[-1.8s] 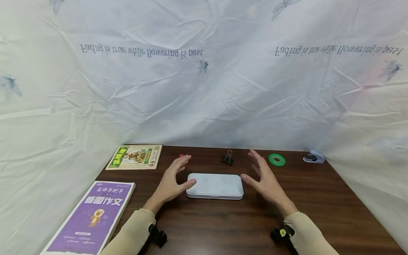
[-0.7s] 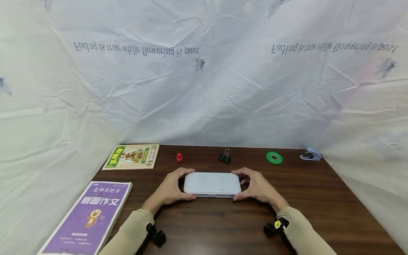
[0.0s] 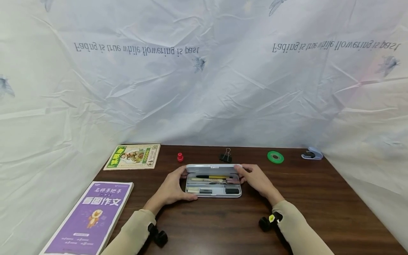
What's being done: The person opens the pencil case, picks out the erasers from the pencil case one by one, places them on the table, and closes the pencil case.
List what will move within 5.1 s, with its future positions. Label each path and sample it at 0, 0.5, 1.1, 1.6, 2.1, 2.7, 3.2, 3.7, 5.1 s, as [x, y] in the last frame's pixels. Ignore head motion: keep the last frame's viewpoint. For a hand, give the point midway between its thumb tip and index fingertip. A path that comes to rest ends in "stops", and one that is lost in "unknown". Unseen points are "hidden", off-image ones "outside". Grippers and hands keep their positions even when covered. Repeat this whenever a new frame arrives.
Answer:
pink eraser: [233, 181] [233, 181] [233, 181] [231, 181] [230, 180] [275, 171] [279, 178] stops
right hand: [236, 169] [235, 168] [241, 165] [234, 182] [235, 181] [280, 173] [284, 182] [279, 173] [231, 180]

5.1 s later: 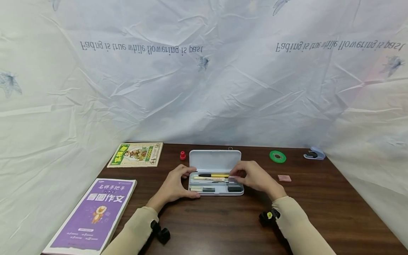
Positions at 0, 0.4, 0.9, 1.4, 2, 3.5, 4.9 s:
light pink eraser: [233, 179] [247, 165] [282, 169] [287, 188] stops
gray eraser: [235, 186] [235, 186] [235, 186] [235, 186] [235, 186] [232, 186] [258, 167]
right hand: [234, 179] [251, 167] [286, 173] [291, 192] [286, 186] [232, 188] [261, 168]

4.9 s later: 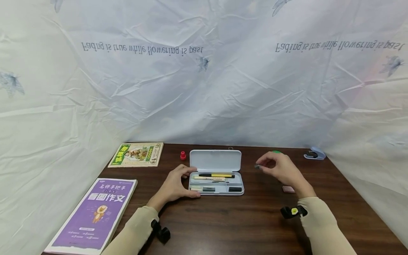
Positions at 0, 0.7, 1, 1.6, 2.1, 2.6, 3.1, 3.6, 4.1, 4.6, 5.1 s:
gray eraser: [258, 166] [259, 178] stops
black eraser: [235, 189] [235, 189] [235, 189] [235, 189] [233, 189] [233, 188] [255, 168] [263, 185] stops
right hand: [261, 168] [260, 180] [261, 176] [251, 161] [235, 189] [235, 188] [257, 171] [266, 187] [266, 183] [248, 162] [216, 170]

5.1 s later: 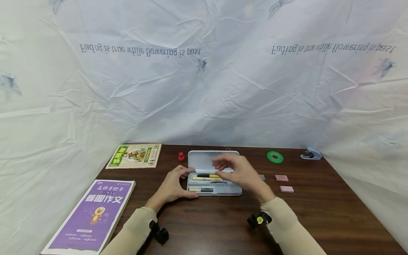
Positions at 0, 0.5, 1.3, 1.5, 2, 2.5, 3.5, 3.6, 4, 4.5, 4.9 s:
white pencil case: [213, 175] [214, 171] [214, 175] [214, 175] [214, 175] [214, 175] [214, 175] [214, 175] [214, 175] [213, 167] [214, 168]
blue-gray eraser: [207, 190] [204, 189] [242, 165] [264, 162] [288, 181] [290, 201] [293, 203] stops
right hand: [214, 170] [204, 193] [247, 167] [270, 165] [293, 185] [294, 205] [272, 177] [263, 173] [227, 167] [204, 185] [204, 190]

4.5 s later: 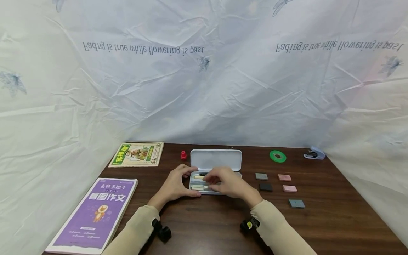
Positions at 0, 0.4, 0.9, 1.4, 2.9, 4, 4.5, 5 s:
white pencil case: [215, 166] [216, 167] [216, 174] [216, 174] [217, 174] [217, 174] [215, 174] [217, 161]
cream white eraser: [207, 188] [207, 187] [225, 171] [261, 176] [300, 220] hidden [303, 221] [303, 221]
right hand: [207, 185] [206, 189] [225, 175] [268, 180] [301, 221] [229, 159] [205, 158] [196, 180]

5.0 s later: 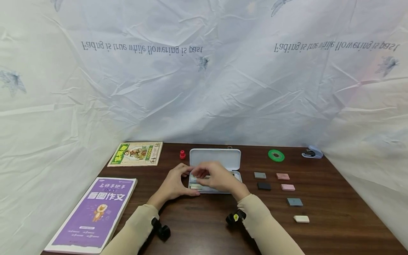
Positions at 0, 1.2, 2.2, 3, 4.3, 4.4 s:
white pencil case: [215, 160] [216, 165] [216, 173] stops
pale green eraser: [196, 186] [195, 186] [231, 166] [265, 190] [269, 199] [269, 199]
right hand: [195, 179] [196, 187] [232, 168] [268, 193] [244, 172] [238, 169]

